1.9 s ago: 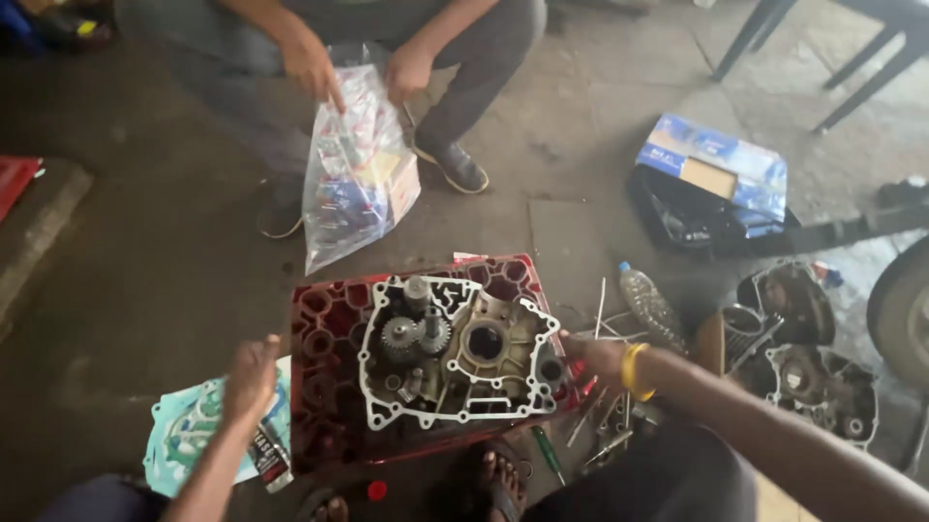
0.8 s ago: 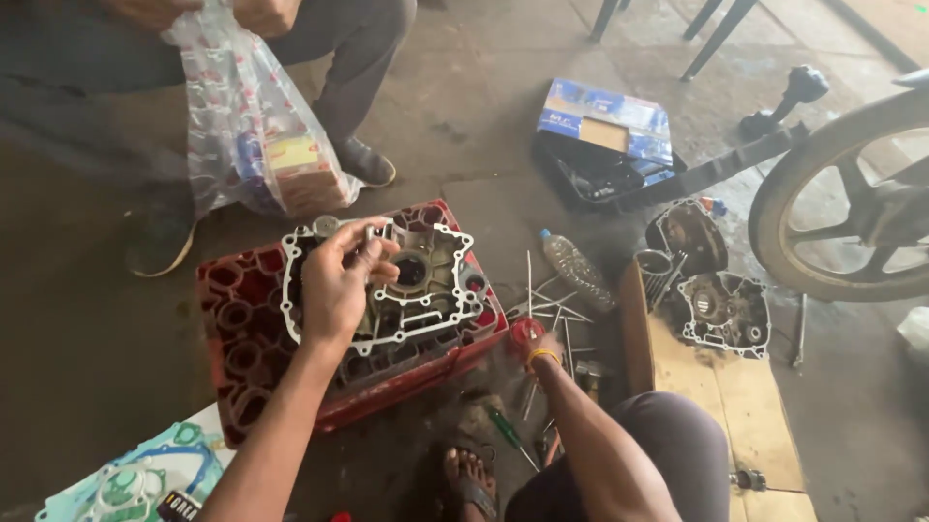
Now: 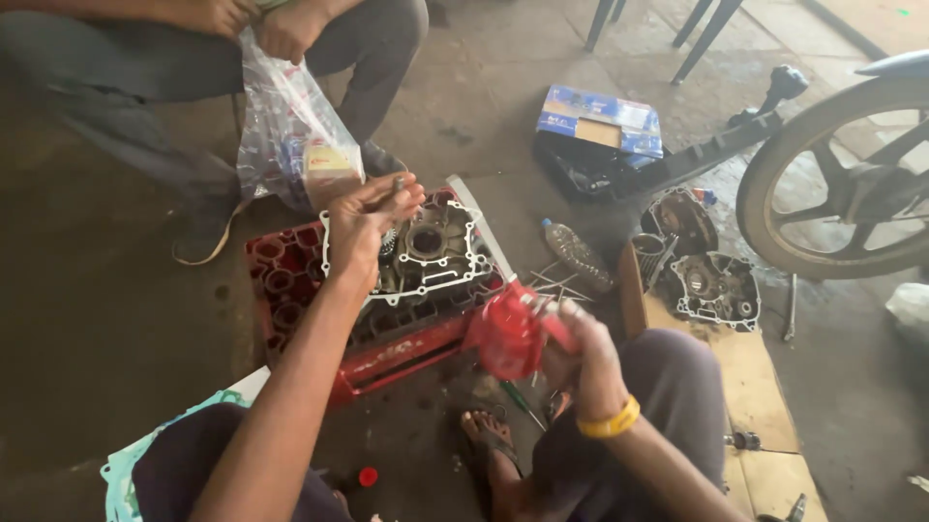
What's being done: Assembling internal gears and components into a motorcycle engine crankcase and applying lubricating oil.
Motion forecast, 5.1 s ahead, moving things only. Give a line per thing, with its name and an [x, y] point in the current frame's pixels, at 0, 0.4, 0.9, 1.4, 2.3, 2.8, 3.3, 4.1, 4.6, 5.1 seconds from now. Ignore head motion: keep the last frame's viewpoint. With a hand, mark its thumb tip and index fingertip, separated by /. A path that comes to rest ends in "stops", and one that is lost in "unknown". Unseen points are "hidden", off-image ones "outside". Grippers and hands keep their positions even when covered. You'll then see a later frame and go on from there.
red oil can with long spout: [508, 334] [500, 334] [495, 329] [492, 327] [488, 338] [494, 343] [501, 339] [512, 329] [513, 322] [554, 312]
short steel pin: [395, 193] [418, 213] [412, 216] [414, 221] [403, 215] [389, 203] [379, 194] [380, 196] [359, 194] [340, 214]
left hand: [405, 194]/[408, 176] [413, 192]/[426, 192] [404, 198]/[421, 204] [408, 202]/[427, 208] [395, 196]/[414, 200] [395, 200]/[403, 194] [378, 201]/[389, 188] [380, 204]/[385, 182] [371, 192]/[381, 193] [348, 196]/[362, 217]
right hand: [572, 304]/[529, 314] [525, 326]/[519, 316] [514, 324]/[498, 314] [508, 321]/[495, 325] [511, 334]/[495, 336] [515, 343]/[506, 351] [530, 336]/[521, 321] [541, 326]/[532, 331] [560, 310]/[549, 329] [569, 291]/[556, 293]

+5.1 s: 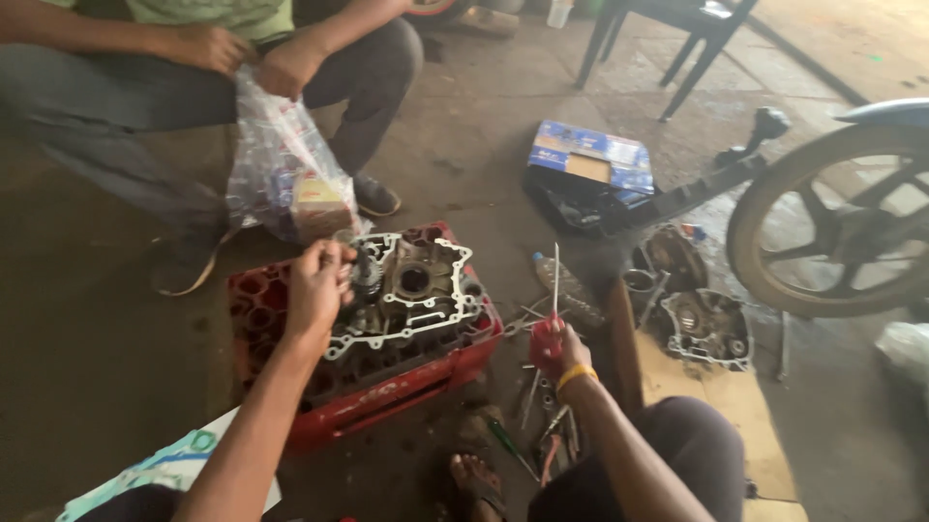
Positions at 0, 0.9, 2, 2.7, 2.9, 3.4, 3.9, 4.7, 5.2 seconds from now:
red plastic crate: [363, 334] [363, 334] [363, 334] [401, 360] [403, 369] [384, 338] stops
crankcase half with white gasket: [398, 293] [398, 293] [398, 293] [441, 328] [443, 339] [416, 297] stops
red oil can with long spout: [549, 345] [533, 391] [533, 391] [533, 391] [533, 391] hidden hidden hidden hidden
short steel pin: [328, 258] [325, 257] [405, 217] [451, 244] [432, 260] [418, 269] [413, 280] hidden hidden
cylindrical gear shift drum: [352, 241] [352, 241] hidden [384, 279] [392, 297] [385, 283] [384, 283] [392, 283] [401, 280]
toothed steel gear on shaft: hidden [372, 283] [372, 283] [387, 329] [401, 343] [373, 303] stops
left hand: [336, 240]/[350, 260] [332, 243]/[339, 239] [399, 195]/[381, 175] [300, 315]/[277, 314] [303, 342]/[275, 320] [362, 293]/[377, 261] [374, 308]/[387, 272] [367, 310]/[384, 255] [358, 308]/[379, 261]
right hand: [563, 323]/[551, 326] [448, 397]/[440, 389] [410, 229]/[405, 209] [455, 228]/[462, 220] [435, 251]/[438, 239] [431, 263]/[423, 251] [430, 272]/[422, 263] [425, 286]/[408, 280] [438, 288]/[428, 278]

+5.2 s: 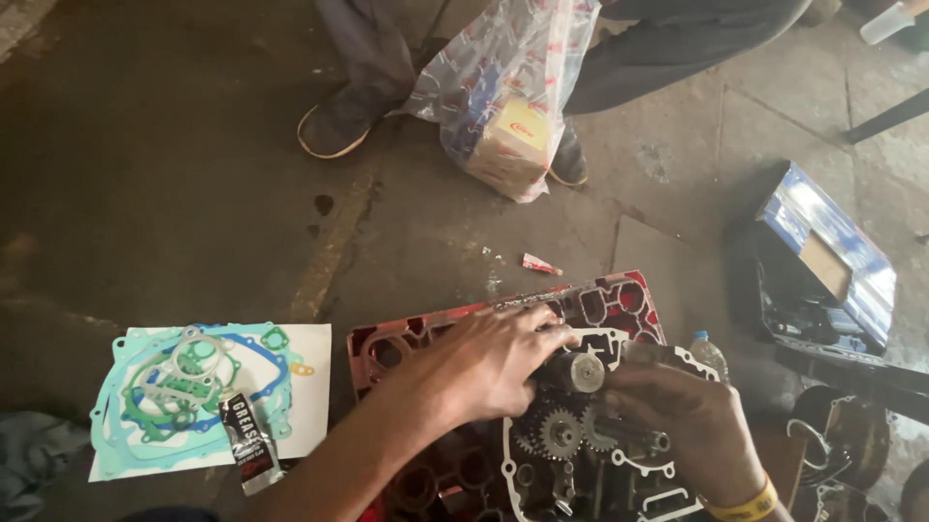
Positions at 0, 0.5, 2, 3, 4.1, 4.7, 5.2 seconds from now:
cylindrical gear shift drum: [585, 373] [572, 376] [537, 361] [584, 352] stops
left hand: [510, 381]/[572, 329] [553, 403]/[578, 353] [539, 392]/[563, 350] [515, 394]/[560, 296] [510, 402]/[558, 302] [555, 365]/[530, 309] [546, 375]/[516, 300]
right hand: [618, 405]/[610, 377] [602, 408]/[594, 381] [570, 393]/[572, 382] [618, 380]/[611, 365] [649, 351]/[626, 355] [613, 357]/[606, 358] [618, 369]/[612, 363]

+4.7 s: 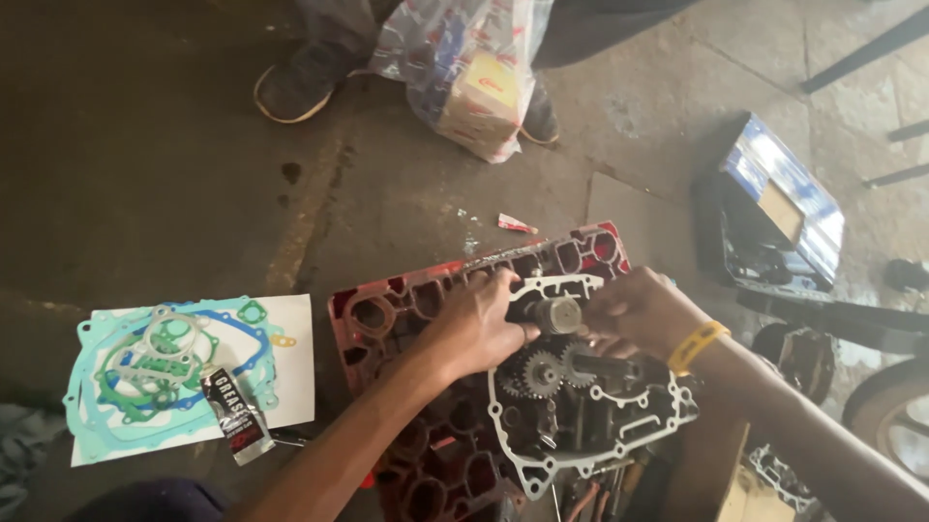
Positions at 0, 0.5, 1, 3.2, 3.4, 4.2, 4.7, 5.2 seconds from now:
crankcase half with white gasket: [584, 377] [584, 377] [562, 376] [569, 369] stops
cylindrical gear shift drum: [562, 316] [562, 316] [529, 300] [565, 288] stops
toothed steel gear on shaft: [541, 374] [541, 374] [515, 373] [525, 343] stops
left hand: [536, 332]/[511, 278] [527, 343]/[496, 270] [370, 361]/[315, 329] unknown
right hand: [593, 321]/[586, 322] [598, 333]/[592, 328] [684, 370]/[632, 375] outside [605, 494]/[607, 473] [569, 337]/[603, 334] [615, 371]/[624, 337] [618, 354]/[634, 328]

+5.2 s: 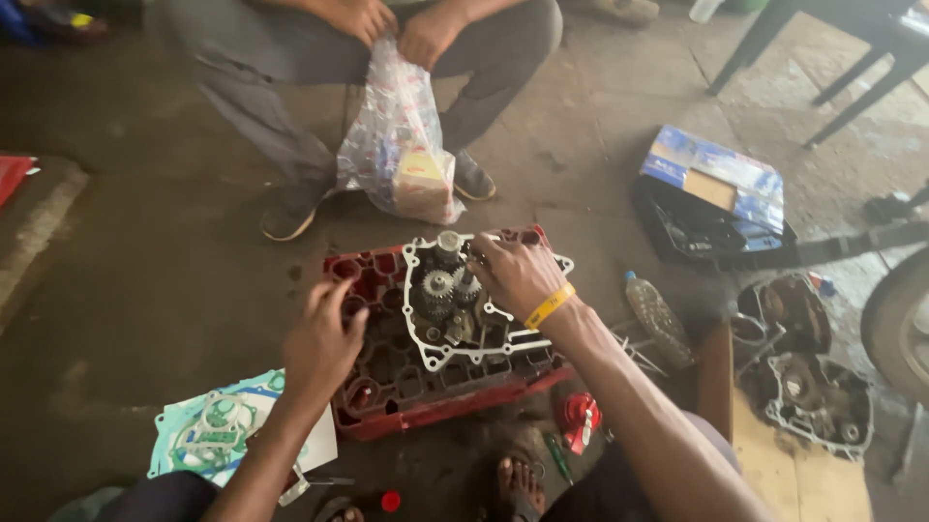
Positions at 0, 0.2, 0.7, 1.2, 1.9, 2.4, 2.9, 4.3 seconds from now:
cylindrical gear shift drum: [449, 242] [449, 242] [449, 242] [449, 242] [445, 243] [438, 251] [433, 253] [443, 244]
left hand: [364, 317]/[351, 286] [438, 305]/[422, 262] [449, 303]/[431, 269] [449, 302]/[431, 267] [446, 300]/[420, 263] [421, 269]/[419, 259] [421, 269]/[418, 260] [444, 302]/[431, 272]
right hand: [471, 262]/[479, 246] [459, 259]/[476, 249] [455, 254]/[486, 258] [462, 261]/[475, 257] [433, 246]/[463, 234] [439, 248]/[453, 239] [438, 257]/[441, 249] [451, 265]/[486, 265]

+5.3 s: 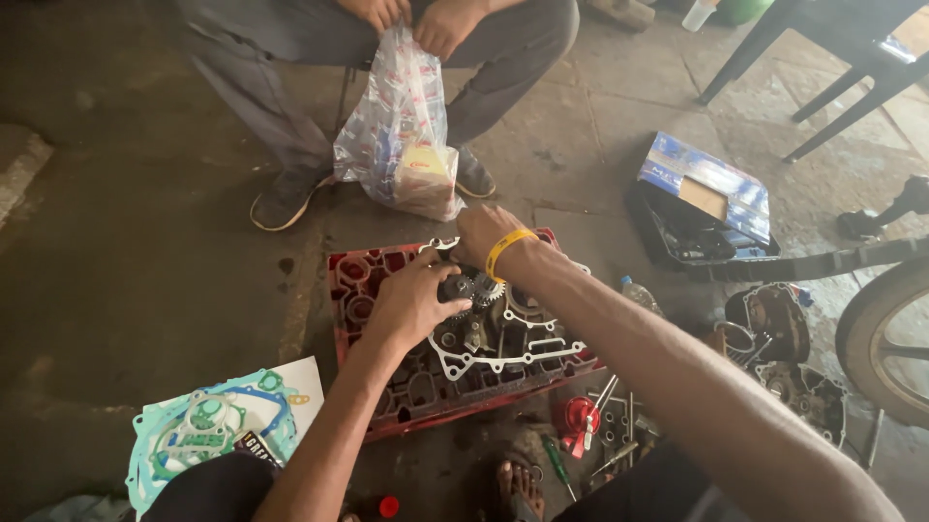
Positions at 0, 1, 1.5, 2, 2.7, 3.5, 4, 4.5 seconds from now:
right hand: [456, 251]/[474, 240] [476, 260]/[508, 264] [471, 260]/[505, 264] [482, 261]/[503, 260] [482, 266]/[503, 256] [455, 250]/[481, 223] [457, 244]/[469, 226] [446, 245]/[472, 239]

